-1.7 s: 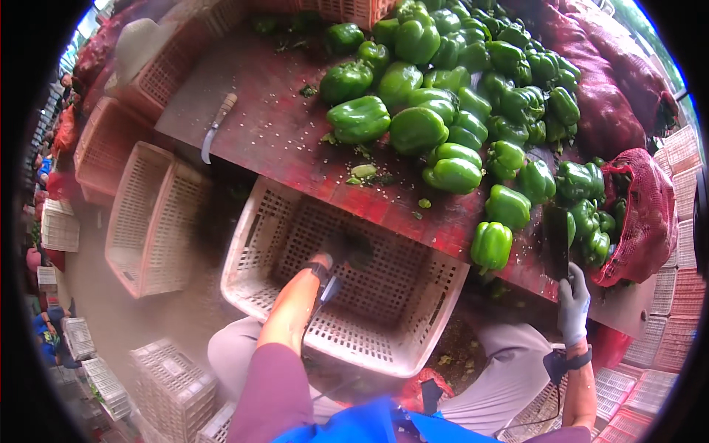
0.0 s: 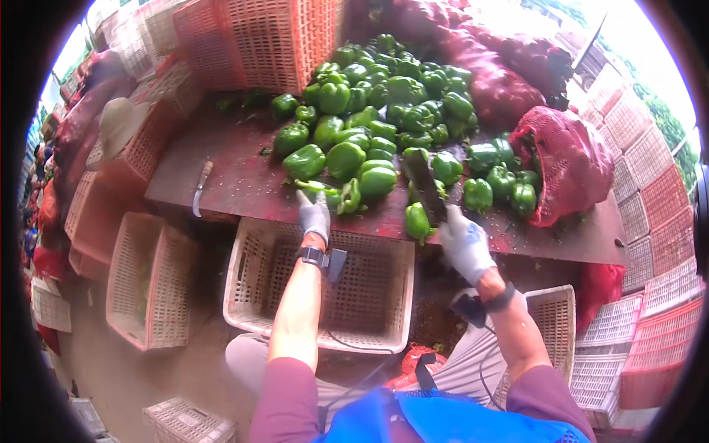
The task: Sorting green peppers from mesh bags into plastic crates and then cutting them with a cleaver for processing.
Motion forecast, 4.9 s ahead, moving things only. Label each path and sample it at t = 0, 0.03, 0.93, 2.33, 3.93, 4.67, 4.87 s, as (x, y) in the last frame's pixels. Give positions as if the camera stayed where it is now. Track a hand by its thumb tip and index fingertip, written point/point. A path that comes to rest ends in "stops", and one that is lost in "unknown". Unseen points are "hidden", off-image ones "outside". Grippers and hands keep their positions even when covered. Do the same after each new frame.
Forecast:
cleaver: (425, 188) (445, 194) (418, 202) (442, 188) (405, 178) (510, 154) (510, 173)
light green bell pepper: (418, 220) (418, 220) (406, 202) (416, 200) hidden hidden hidden
left hand: (322, 193)/(307, 193) (323, 193)/(306, 192) (399, 214)/(387, 199) (410, 209)/(393, 197) (395, 172)/(379, 181) (383, 174)/(369, 183) (381, 176)/(366, 185)
right hand: (440, 227)/(444, 222) (458, 231)/(462, 225) (432, 237)/(436, 232) (459, 208)/(457, 205) (407, 203)/(413, 200) (513, 190)/(517, 178) (509, 206)/(513, 199)

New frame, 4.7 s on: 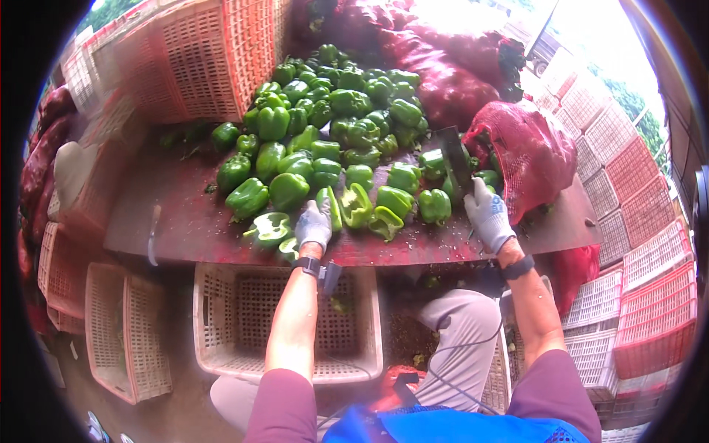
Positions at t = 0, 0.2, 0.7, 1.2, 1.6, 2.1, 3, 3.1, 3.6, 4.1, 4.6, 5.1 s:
cleaver: (456, 161) (460, 178) (428, 154) (407, 173) (478, 177) (511, 169) (479, 190) (479, 189) (485, 157) (457, 153) (472, 125) (432, 113)
left hand: (325, 200)/(313, 210) (323, 202)/(311, 212) (320, 204)/(310, 214) (317, 204)/(307, 214) (317, 205)/(308, 214) (311, 205)/(303, 215) (315, 203)/(307, 212) (315, 204)/(307, 213) (311, 207)/(303, 215) (311, 210)/(304, 216) (309, 210)/(302, 217) (318, 210)/(309, 217)
right hand: (465, 198)/(468, 184) (462, 213)/(466, 204) (438, 182)/(442, 178) (419, 186)/(420, 183) (471, 190)/(476, 190) (506, 195)/(510, 193) (477, 213)/(478, 213) (477, 214)/(478, 214) (488, 182)/(491, 178) (462, 168)/(462, 169) (453, 136)/(456, 139) (428, 138)/(433, 134)

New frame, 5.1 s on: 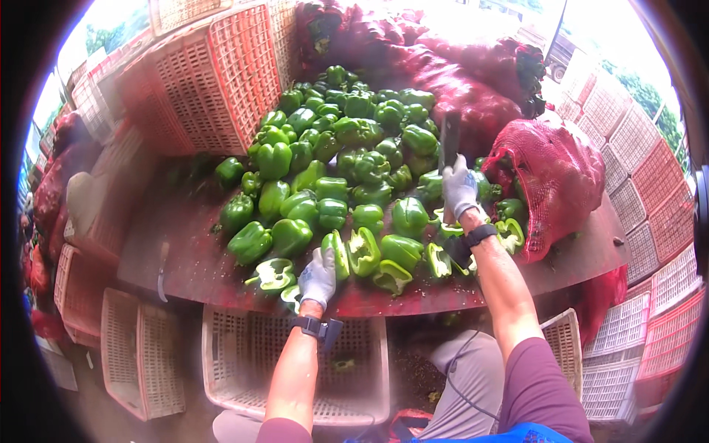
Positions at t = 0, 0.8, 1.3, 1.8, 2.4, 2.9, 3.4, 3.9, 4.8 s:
cleaver: (450, 138) (489, 153) (453, 171) (434, 146) (416, 88) (398, 140) (411, 145) (304, 162) (290, 210)
left hand: (326, 251)/(320, 257) (327, 251)/(319, 255) (330, 251)/(320, 253) (332, 252)/(324, 254) (333, 251)/(326, 252) (337, 251)/(331, 253) (345, 252)/(337, 254) (278, 281)/(264, 272) (253, 256)/(238, 233)
right hand: (445, 169)/(451, 162) (466, 173)/(469, 175) (443, 189)/(451, 183) (443, 163)/(444, 162) (417, 119)/(422, 116) (393, 163)/(394, 167) (405, 167)/(409, 168) (324, 203)/(328, 196) (308, 240)/(314, 233)

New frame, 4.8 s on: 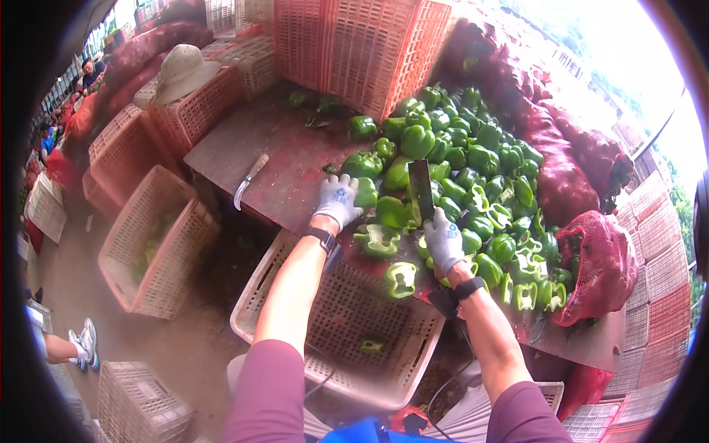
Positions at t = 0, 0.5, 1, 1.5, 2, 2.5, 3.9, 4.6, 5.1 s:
cleaver: (421, 192) (380, 183) (364, 183) (329, 181) (338, 187) (377, 140) (478, 118) (426, 119) (383, 165)
large green bell pepper: (362, 193) (351, 188) (344, 188) (329, 188) (338, 191) hidden hidden hidden hidden
left hand: (357, 213)/(352, 186) (345, 188)/(331, 177) (340, 188)/(332, 191) (322, 195)/(321, 203) (334, 195)/(315, 194) (317, 206)/(308, 210) stops
right hand: (425, 223)/(430, 220) (382, 212)/(387, 208) (372, 202)/(372, 201) (339, 198)/(343, 197) (352, 216)/(355, 215) (384, 160)/(386, 157) (465, 141)/(465, 138) (419, 149)/(428, 147) (384, 188)/(391, 185)

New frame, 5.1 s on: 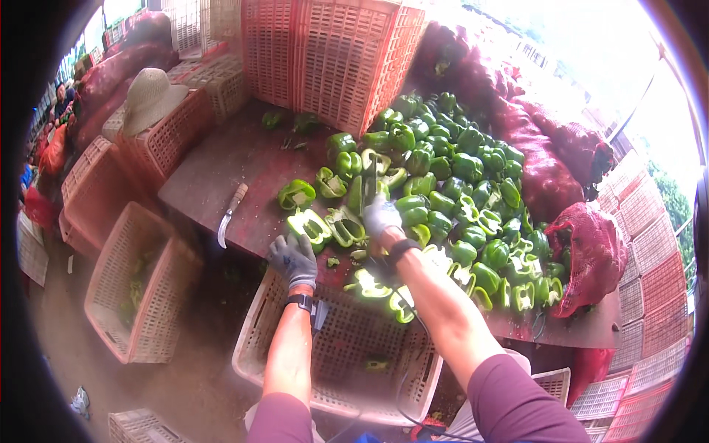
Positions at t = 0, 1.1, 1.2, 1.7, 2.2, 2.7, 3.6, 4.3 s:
cleaver: (369, 183) (446, 171) (455, 163) (444, 211) (442, 208) (490, 151) (432, 155) (390, 119)
right hand: (372, 207)/(378, 203) (450, 200)/(448, 197) (457, 194)/(455, 192) (461, 223)/(461, 220) (455, 232)/(455, 230) (479, 173)/(477, 173) (424, 171)/(427, 173) (412, 144)/(409, 132)

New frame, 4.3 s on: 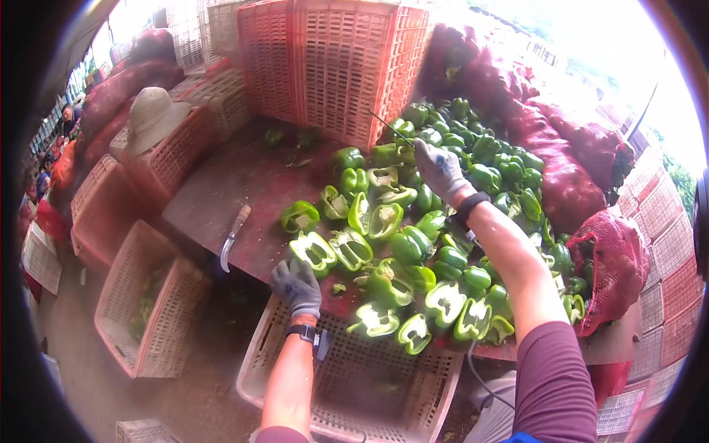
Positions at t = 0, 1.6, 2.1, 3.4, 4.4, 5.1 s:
cleaver: (393, 131) (448, 128) (394, 155) (362, 165) hidden (448, 161)
right hand: (419, 158)/(414, 145) (433, 149)/(437, 146) (407, 163)/(409, 162) (376, 178)/(380, 176) (477, 230)/(476, 230) (455, 189)/(457, 183)

